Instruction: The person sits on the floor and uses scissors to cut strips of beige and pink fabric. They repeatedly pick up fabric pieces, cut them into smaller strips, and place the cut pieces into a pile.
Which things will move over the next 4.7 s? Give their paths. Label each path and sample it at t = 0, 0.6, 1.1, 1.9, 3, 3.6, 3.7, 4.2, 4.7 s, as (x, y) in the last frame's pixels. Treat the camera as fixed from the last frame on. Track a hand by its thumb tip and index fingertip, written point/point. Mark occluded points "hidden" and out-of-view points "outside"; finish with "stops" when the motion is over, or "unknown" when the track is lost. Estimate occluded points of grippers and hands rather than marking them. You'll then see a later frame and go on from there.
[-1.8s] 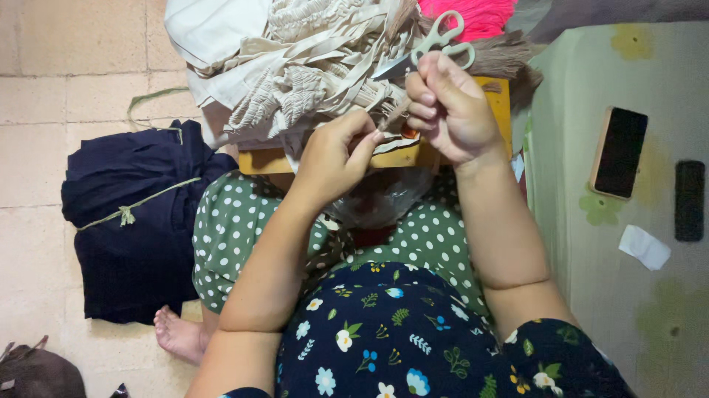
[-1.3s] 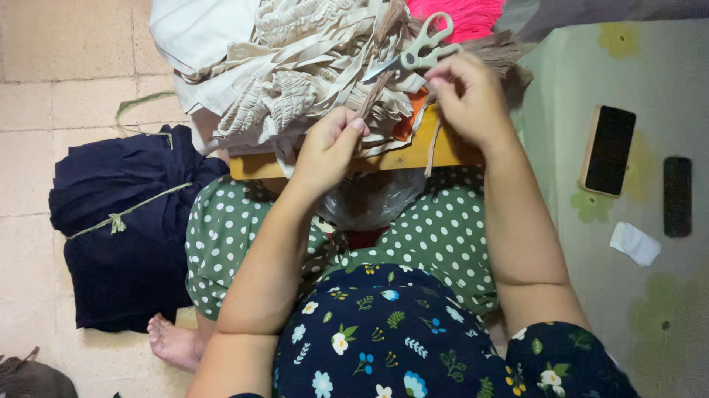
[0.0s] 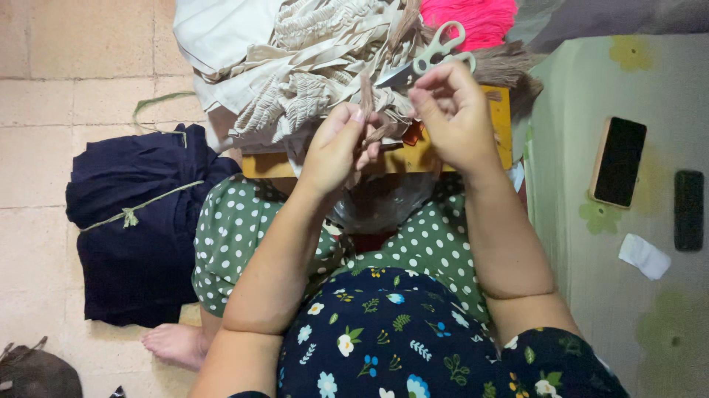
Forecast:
brown yarn tassel: (369, 108) (378, 126) (378, 123) (380, 125) (384, 139) (381, 152) (385, 148) (394, 133) (393, 115)
left hand: (361, 112)/(375, 118) (382, 132)/(388, 132) (374, 146)/(384, 132) (373, 156)/(380, 138) (390, 150)/(391, 152) (382, 139)/(385, 162) (384, 140)/(378, 171) (405, 140)/(404, 156) (392, 134)/(403, 150)
right hand: (415, 88)/(419, 79) (383, 129)/(383, 122) (388, 140)/(378, 132) (380, 143)/(379, 140) (392, 137)/(387, 134) (390, 162)/(365, 122) (391, 130)/(381, 121) (403, 113)/(396, 112) (460, 77)/(439, 45)

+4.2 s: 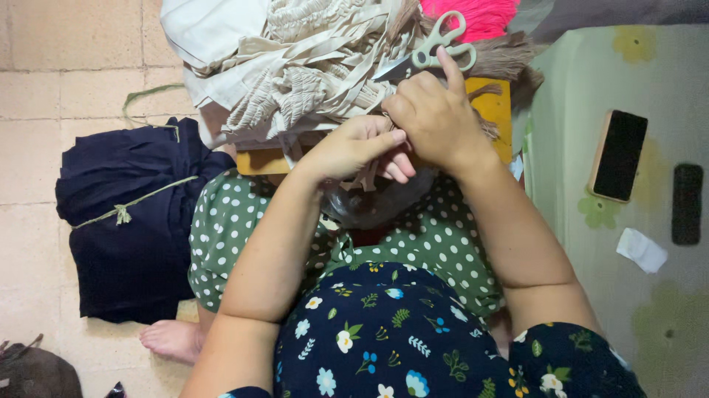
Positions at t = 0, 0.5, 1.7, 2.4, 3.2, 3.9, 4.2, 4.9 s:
scissors with pale handles: (425, 54) (424, 56) (440, 119) (434, 154) (444, 157) (438, 134) (447, 122) (401, 71)
brown yarn tassel: (392, 127) (391, 108) (347, 80) (391, 116) (387, 125) (366, 124) (361, 116) (322, 61)
left hand: (403, 134)/(402, 151) (391, 128)/(401, 145) (343, 97)/(363, 108) (383, 134)/(401, 143) (389, 136)/(406, 145) (371, 134)/(384, 130) (371, 125)/(379, 120) (334, 84)/(346, 59)
right hand: (401, 106)/(394, 105) (459, 68)/(438, 34) (448, 152)/(433, 122) (437, 181)/(422, 153) (445, 184)/(432, 159) (459, 161)/(436, 159) (451, 155)/(434, 137) (396, 144)/(380, 137)

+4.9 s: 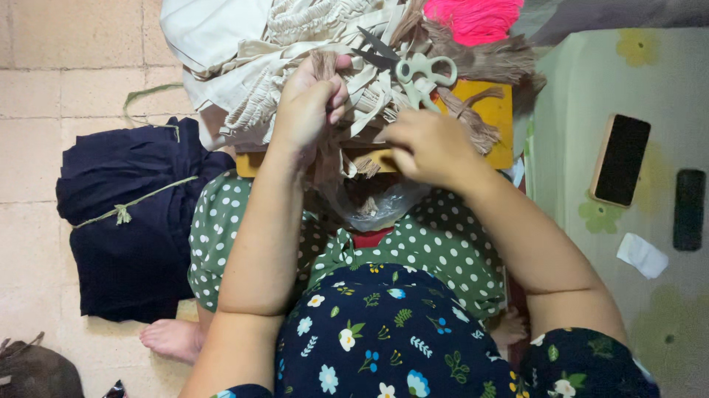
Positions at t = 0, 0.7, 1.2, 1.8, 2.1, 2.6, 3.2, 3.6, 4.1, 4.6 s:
pile of beige fabric garments: (288, 66) (288, 66) (288, 66) (284, 50) (290, 53) (289, 61) (290, 54) (295, 48) (304, 61) (304, 61)
beige fabric straps: hidden hidden (327, 175) (327, 175) (291, 165) (309, 154) (301, 170) (414, 92) (449, 99) (444, 92)
left hand: (335, 89)/(348, 64) (353, 79)/(363, 61) (369, 115)/(370, 97) (337, 112)/(361, 63) (335, 97)/(358, 47) (336, 98)/(355, 55) (342, 111)/(354, 58) (351, 84)/(351, 70) (384, 98)/(393, 86) (400, 107)/(398, 108)
right hand: (397, 149)/(381, 142) (355, 169)/(356, 132) (389, 5)/(385, 20) (365, 5)/outside (307, 139)/(307, 144) (330, 125)/(322, 139) (299, 155)/(306, 157) (378, 77)/(377, 108) (421, 64)/(406, 92) (456, 52)/(437, 82)

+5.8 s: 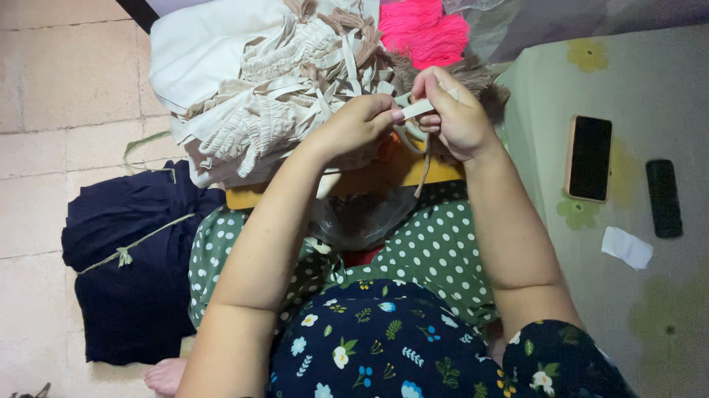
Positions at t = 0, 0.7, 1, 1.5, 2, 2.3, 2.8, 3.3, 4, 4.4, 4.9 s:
scissors with pale handles: (405, 113) (405, 113) (405, 113) (405, 113) (405, 113) (405, 113) (390, 91) (415, 81) (433, 59) (466, 28) (402, 121)
beige fabric straps: (414, 109) (426, 114) (429, 111) (439, 113) (442, 109) (443, 111) (443, 104) (420, 100) (397, 80) (384, 77) (345, 82)
left hand: (401, 115)/(392, 126) (418, 122)/(411, 117) (407, 125)/(409, 113) (436, 119)/(431, 116) (435, 113)/(424, 125) (443, 116)/(433, 120) (430, 106)/(424, 120) (413, 101)/(406, 116) (390, 84)/(392, 98) (377, 81)/(380, 94) (341, 86)/(348, 92)
right hand: (425, 77)/(418, 94) (431, 100)/(430, 85) (435, 101)/(432, 93) (443, 106)/(437, 105) (447, 111)/(457, 78) (452, 104)/(463, 74) (408, 125)/(409, 98) (416, 121)/(408, 71) (446, 85)/(446, 37) (466, 68)/(494, 11) (405, 159)/(406, 115)

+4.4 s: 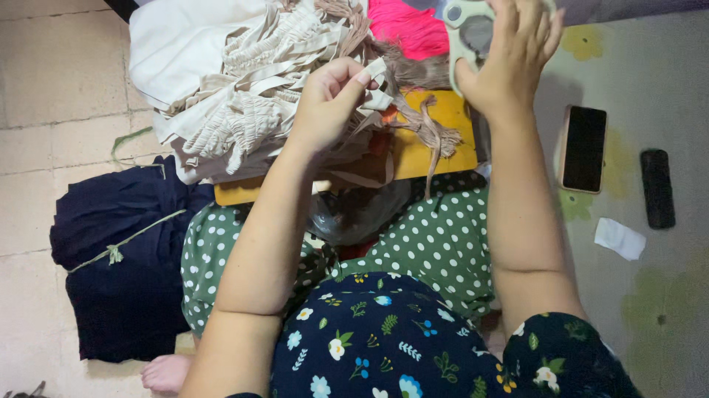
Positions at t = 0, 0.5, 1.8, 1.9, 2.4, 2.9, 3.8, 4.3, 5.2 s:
scissors with pale handles: (460, 15) (388, 115) (366, 133) (365, 134) (360, 134) (389, 56) (384, 61) stops
beige fabric straps: (374, 69) (333, 74) (335, 106) (334, 106) (333, 107) (317, 84) (330, 95) (312, 103) (355, 90)
left hand: (367, 72)/(371, 86) (330, 78)/(336, 85) (334, 105)/(338, 111) (332, 108)/(336, 113) (330, 108)/(336, 112) (313, 82)/(318, 86) (323, 96)/(324, 102) (277, 69)/(319, 103) (332, 125)/(330, 111)
right hand: (460, 57)/outside (397, 153)/(398, 108) (375, 156)/(370, 124) (375, 159)/(370, 128) (371, 158)/(367, 130) (404, 86)/(416, 41) (369, 91)/(365, 88) (315, 99)/(311, 82) (379, 80)/(377, 71)

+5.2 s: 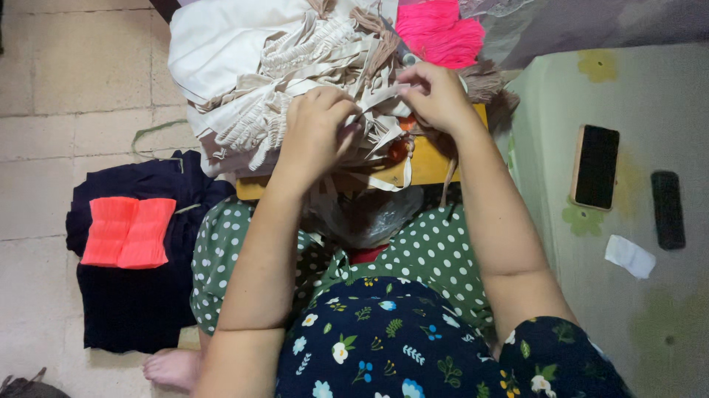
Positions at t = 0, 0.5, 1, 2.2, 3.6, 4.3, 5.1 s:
scissors with pale handles: (412, 62) (412, 62) (412, 62) (412, 62) (441, 86) (420, 130) (420, 130)
beige fabric straps: (379, 97) (380, 97) (379, 99) (385, 124) (324, 90) (323, 93) (383, 95)
small bundle of brown yarn: (445, 142) (445, 142) (445, 142) (445, 142) (445, 142) (437, 119) (428, 93)
left hand: (355, 129)/(355, 115) (354, 124)/(358, 119) (361, 126)/(363, 125) (368, 113)/(382, 125) (311, 77)/(328, 84) (310, 79)/(326, 85) (348, 90)/(361, 97)
right hand: (402, 89)/(400, 81) (456, 111)/(449, 109) (445, 124)/(447, 110) (438, 78)/(443, 58) (440, 82)/(435, 85) (439, 115)/(443, 111) (423, 93)/(411, 91)

